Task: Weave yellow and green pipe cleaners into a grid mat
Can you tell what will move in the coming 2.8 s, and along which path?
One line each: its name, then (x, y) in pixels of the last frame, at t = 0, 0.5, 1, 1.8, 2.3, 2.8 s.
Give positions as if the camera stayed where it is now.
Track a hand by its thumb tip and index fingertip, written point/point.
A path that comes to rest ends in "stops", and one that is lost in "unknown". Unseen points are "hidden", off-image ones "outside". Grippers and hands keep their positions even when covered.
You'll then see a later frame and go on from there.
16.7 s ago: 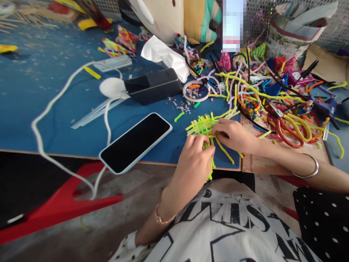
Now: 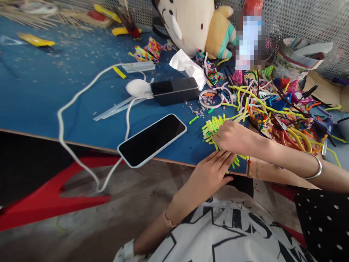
left hand: (233, 174)/(236, 155) (231, 170)/(236, 154) (229, 168)/(232, 152) (230, 169)/(234, 153) stops
right hand: (222, 137)/(223, 144) (222, 132)/(224, 136) (224, 136)/(220, 137) (222, 132)/(221, 138) (218, 134)/(219, 140) (217, 130)/(217, 136)

